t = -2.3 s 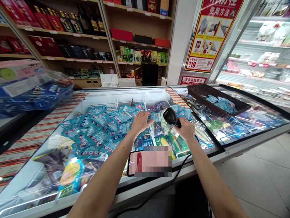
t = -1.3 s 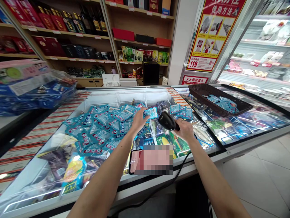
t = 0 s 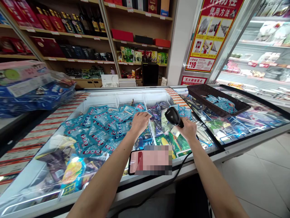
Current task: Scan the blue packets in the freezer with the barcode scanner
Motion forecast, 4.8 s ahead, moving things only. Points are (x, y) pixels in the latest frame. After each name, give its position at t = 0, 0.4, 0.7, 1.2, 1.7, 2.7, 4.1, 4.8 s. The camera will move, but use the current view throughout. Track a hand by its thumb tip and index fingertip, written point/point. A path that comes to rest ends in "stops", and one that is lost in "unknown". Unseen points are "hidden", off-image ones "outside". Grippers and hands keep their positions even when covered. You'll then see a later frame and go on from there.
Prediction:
black barcode scanner: (174, 117) (187, 113) (194, 112) (203, 108) (200, 108) (184, 113) (164, 121) (164, 122)
left hand: (150, 119)/(153, 118) (147, 117)/(147, 117) (150, 117)/(146, 118) (164, 115)/(164, 110) (190, 111)/(187, 105) (166, 115)/(164, 108) (145, 117)/(145, 111) (146, 117)/(147, 111)
right hand: (177, 123)/(179, 119) (189, 120)/(192, 116) (195, 120)/(199, 116) (201, 114)/(204, 115) (200, 113)/(201, 114) (185, 120)/(188, 116) (169, 127)/(168, 120) (170, 127)/(169, 121)

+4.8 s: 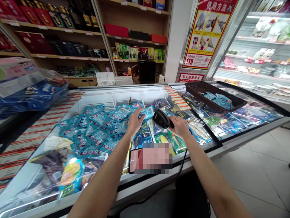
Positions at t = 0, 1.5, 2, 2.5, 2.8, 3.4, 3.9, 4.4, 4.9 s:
black barcode scanner: (163, 119) (173, 112) (173, 112) (172, 113) (170, 114) (167, 117) (167, 118) (167, 118) (172, 113)
small blue packet: hidden hidden (159, 116) (156, 114) (154, 110) (152, 110) (152, 110) (152, 110) (145, 110)
left hand: (145, 115)/(145, 109) (146, 117)/(147, 117) (156, 121)/(159, 117) (152, 114)/(153, 113) (150, 113)/(148, 110) (147, 113)/(146, 109) (147, 113)/(147, 109) (147, 113)/(147, 109) (142, 111)/(143, 109)
right hand: (169, 125)/(168, 119) (175, 119)/(178, 114) (176, 119)/(178, 114) (175, 119)/(178, 115) (174, 120)/(177, 116) (171, 123)/(173, 119) (171, 123)/(173, 119) (171, 123)/(173, 119) (175, 119)/(177, 115)

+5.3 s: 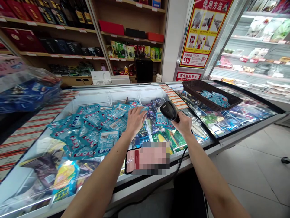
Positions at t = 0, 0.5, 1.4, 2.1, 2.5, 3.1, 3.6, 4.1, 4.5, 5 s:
black barcode scanner: (169, 111) (169, 112) (168, 113) (165, 115) (165, 115) (169, 111) stops
small blue packet: hidden (153, 116) (149, 108) (151, 109) (150, 109) (143, 109) hidden hidden hidden hidden
small blue packet: hidden hidden hidden hidden hidden hidden hidden (163, 117) (155, 120) (150, 119)
left hand: (146, 116)/(148, 113) (159, 122)/(153, 119) (145, 112)/(143, 109) (146, 112)/(144, 109) (145, 112)/(144, 109) (141, 111)/(137, 105) (150, 117)/(150, 117) (160, 130)/(166, 124) (159, 124)/(152, 119) (157, 123)/(150, 116)

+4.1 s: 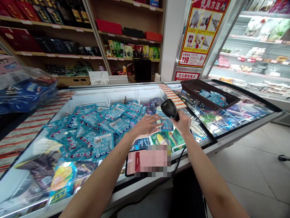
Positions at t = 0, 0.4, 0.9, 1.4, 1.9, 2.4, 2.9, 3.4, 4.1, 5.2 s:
black barcode scanner: (170, 110) (170, 110) (169, 110) (169, 110) (165, 114) (163, 115) (161, 116) (161, 117) (166, 112) (169, 110)
small blue packet: (161, 117) (153, 120) (148, 119) (144, 110) (145, 111) (146, 109) (146, 110) (146, 110) (137, 110) (131, 111)
left hand: (158, 130)/(164, 124) (157, 124)/(150, 119) (155, 123)/(148, 115) (144, 113)/(140, 107) (141, 111)/(141, 111) (140, 111)/(140, 110) (141, 111)/(140, 111) (141, 111)/(140, 111) (135, 111)/(134, 105) (154, 122)/(154, 119)
right hand: (172, 117)/(175, 112) (172, 117)/(175, 112) (172, 117)/(175, 113) (171, 117)/(174, 113) (169, 120)/(171, 115) (169, 121)/(168, 116) (168, 122)/(167, 118) (168, 122)/(167, 118) (171, 118)/(173, 114) (172, 117)/(175, 112)

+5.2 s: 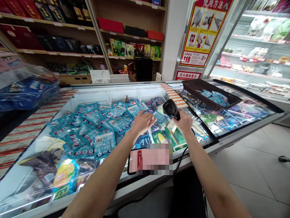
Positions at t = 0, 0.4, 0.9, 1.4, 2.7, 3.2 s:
black barcode scanner: (171, 110) (170, 110) (169, 111) (168, 111) (166, 113) (166, 113)
small blue packet: (158, 116) (157, 116) (157, 116) (153, 118) (147, 111) (148, 111)
left hand: (157, 121)/(156, 118) (154, 121)/(156, 118) (153, 119)/(153, 115) (155, 120)/(154, 116) (151, 115)/(149, 115) (147, 114)/(147, 112)
right hand: (174, 116)/(177, 112) (173, 117)/(176, 112) (173, 117)/(175, 112) (172, 118)/(174, 112) (170, 120)/(171, 114) (170, 120)/(171, 114)

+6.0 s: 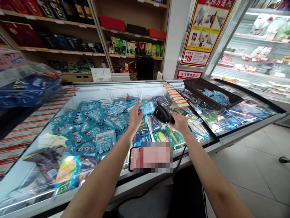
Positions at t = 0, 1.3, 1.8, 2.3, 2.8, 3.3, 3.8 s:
black barcode scanner: (164, 114) (166, 111) (166, 113) (165, 114) (165, 116) (151, 109) (122, 106)
left hand: (143, 110)/(144, 103) (153, 114)/(144, 92) (88, 103)/(118, 136) (118, 147)/(116, 131) (125, 137)/(121, 122) (148, 120)/(146, 116) (125, 116)/(122, 113)
right hand: (169, 120)/(169, 116) (166, 115)/(172, 96) (188, 101)/(173, 133) (168, 110)/(163, 128) (167, 125)/(174, 116) (151, 120)/(159, 112) (148, 119)/(154, 112)

